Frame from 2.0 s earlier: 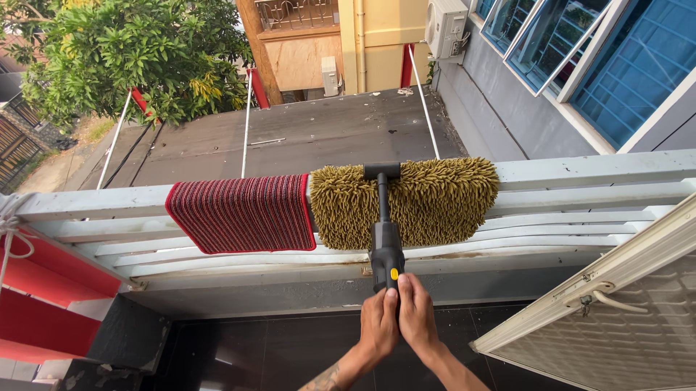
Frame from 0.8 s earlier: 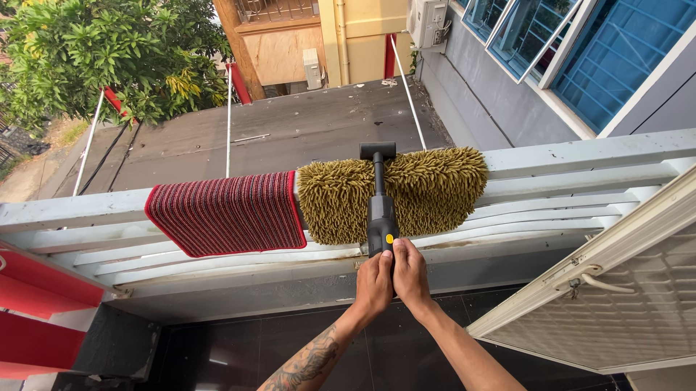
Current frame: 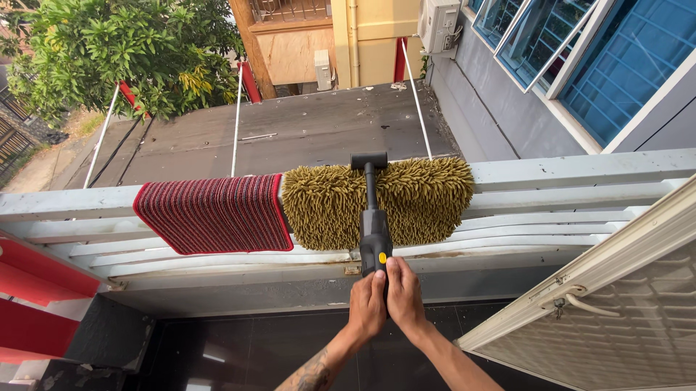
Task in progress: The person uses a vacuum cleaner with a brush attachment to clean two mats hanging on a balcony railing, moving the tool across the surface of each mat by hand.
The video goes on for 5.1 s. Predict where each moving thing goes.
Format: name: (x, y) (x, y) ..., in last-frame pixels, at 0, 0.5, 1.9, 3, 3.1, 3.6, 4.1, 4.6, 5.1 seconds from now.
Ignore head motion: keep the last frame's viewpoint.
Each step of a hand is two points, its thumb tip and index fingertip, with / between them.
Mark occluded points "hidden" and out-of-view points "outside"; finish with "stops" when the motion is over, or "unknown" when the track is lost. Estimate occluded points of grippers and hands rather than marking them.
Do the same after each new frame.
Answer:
black handheld vacuum cleaner: (375, 228) (384, 223) (403, 224) (428, 251) (427, 236) (445, 258) (443, 233) (436, 223) (441, 243)
left hand: (379, 271)/(383, 286) (388, 267)/(392, 282) (408, 264)/(411, 280) (439, 304)/(440, 322) (436, 283)/(439, 300) (459, 311)/(464, 329) (449, 275)/(454, 291) (440, 260)/(445, 278) (448, 290)/(452, 308)
right hand: (392, 258)/(386, 271) (402, 256)/(396, 268) (421, 255)/(414, 266) (453, 292)/(439, 300) (449, 272)/(439, 285) (474, 300)/(460, 314) (466, 267)/(455, 280) (456, 253)/(448, 268) (463, 285)/(450, 297)

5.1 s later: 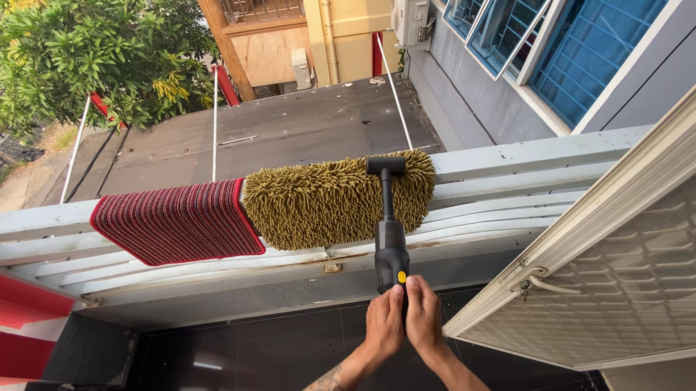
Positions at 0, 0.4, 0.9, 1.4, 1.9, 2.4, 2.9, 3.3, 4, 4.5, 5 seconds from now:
black handheld vacuum cleaner: (390, 239) (395, 225) (409, 215) (432, 233) (440, 230) (449, 197) (458, 220) (440, 216) (424, 230) (398, 209) (386, 206)
left hand: (397, 286)/(404, 303) (407, 266)/(408, 286) (421, 252)/(425, 269) (450, 281)/(451, 301) (460, 275)/(463, 292) (465, 229)/(469, 244) (480, 260)/(484, 273) (455, 252)/(458, 268) (441, 270)/(449, 286) (415, 254)/(418, 259) (403, 247)/(407, 256)
right hand: (413, 279)/(403, 292) (418, 260)/(410, 274) (433, 246)/(425, 259) (461, 274)/(449, 285) (469, 269)/(458, 280) (472, 224)/(462, 237) (485, 252)/(474, 266) (467, 251)/(449, 256) (451, 266)/(436, 268) (418, 238)/(406, 248) (408, 231)/(395, 242)

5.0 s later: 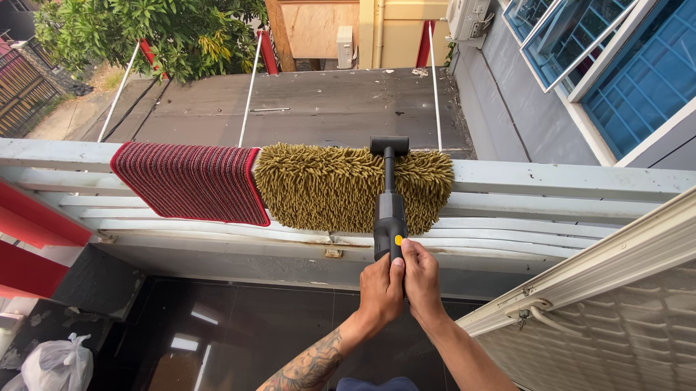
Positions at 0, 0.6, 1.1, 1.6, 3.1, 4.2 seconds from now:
black handheld vacuum cleaner: (389, 212) (362, 229) (340, 252) (331, 260) (323, 236) (247, 242)
left hand: (398, 258)/(401, 267) (366, 282)/(367, 290) (340, 315)/(340, 322) (332, 325)/(334, 329) (330, 281)/(331, 292) (241, 301)/(244, 309)
right hand: (408, 241)/(393, 250) (379, 262)/(366, 272) (357, 291)/(344, 298) (346, 300)/(331, 308) (339, 258)/(327, 268) (262, 276)/(252, 285)

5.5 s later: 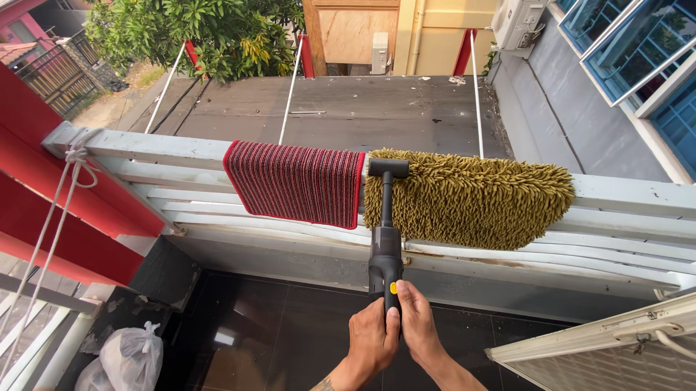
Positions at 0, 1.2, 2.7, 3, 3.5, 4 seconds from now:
black handheld vacuum cleaner: (386, 247) (307, 209) (309, 199) (300, 234) (291, 218) (279, 204)
left hand: (394, 307)/(392, 312) (304, 253)/(304, 266) (306, 247)/(306, 256) (289, 291)/(293, 295) (282, 272)/(283, 282) (269, 250)/(273, 261)
right hand: (402, 279)/(385, 286) (320, 236)/(308, 242) (319, 226)/(309, 238) (306, 268)/(301, 280) (296, 249)/(290, 266) (286, 230)/(280, 245)

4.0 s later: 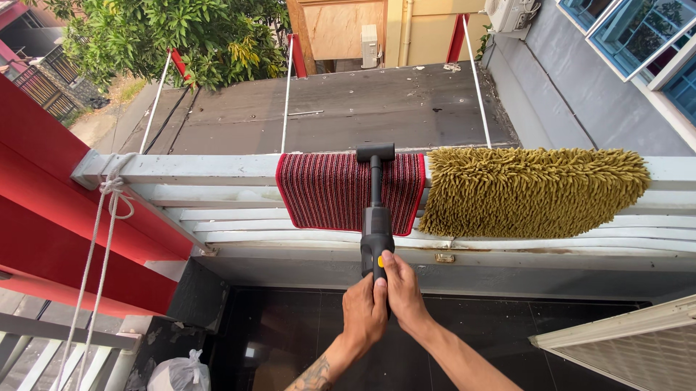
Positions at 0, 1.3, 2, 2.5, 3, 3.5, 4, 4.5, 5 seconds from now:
black handheld vacuum cleaner: (377, 226) (363, 256) (356, 235) (352, 240) (336, 241) (324, 243) (314, 233) stops
left hand: (381, 278)/(381, 289) (359, 211)/(365, 225) (357, 189)/(361, 196) (354, 193)/(359, 200) (312, 237)/(313, 232) (327, 309)/(316, 310) (318, 288)/(311, 295) (316, 285)/(311, 291) (318, 283)/(315, 293)
right hand: (388, 254)/(376, 269) (375, 281)/(354, 299) (346, 264)/(347, 273) (344, 271)/(344, 280) (338, 268)/(331, 283) (344, 266)/(328, 282) (328, 257)/(313, 269) stops

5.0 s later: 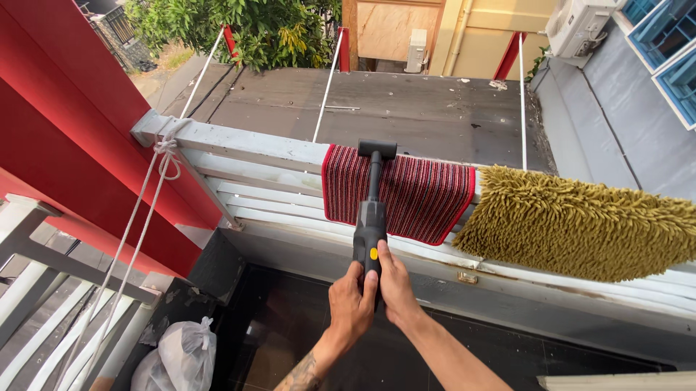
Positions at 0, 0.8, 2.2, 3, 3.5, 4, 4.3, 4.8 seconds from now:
black handheld vacuum cleaner: (371, 220) (349, 239) (320, 209) (324, 237) (330, 235) (331, 243) (337, 210) (342, 218)
left hand: (374, 275)/(366, 283) (350, 299)/(344, 306) (318, 257)/(312, 267) (317, 294)/(317, 294) (322, 292)/(322, 295) (319, 305)/(322, 304) (333, 263)/(332, 267) (336, 265)/(340, 269)
right hand: (385, 246)/(367, 257) (365, 267)/(345, 279) (334, 231)/(317, 247) (336, 272)/(322, 277) (339, 268)/(325, 278) (340, 273)/(325, 285) (348, 237)/(336, 252) (352, 245)/(340, 258)

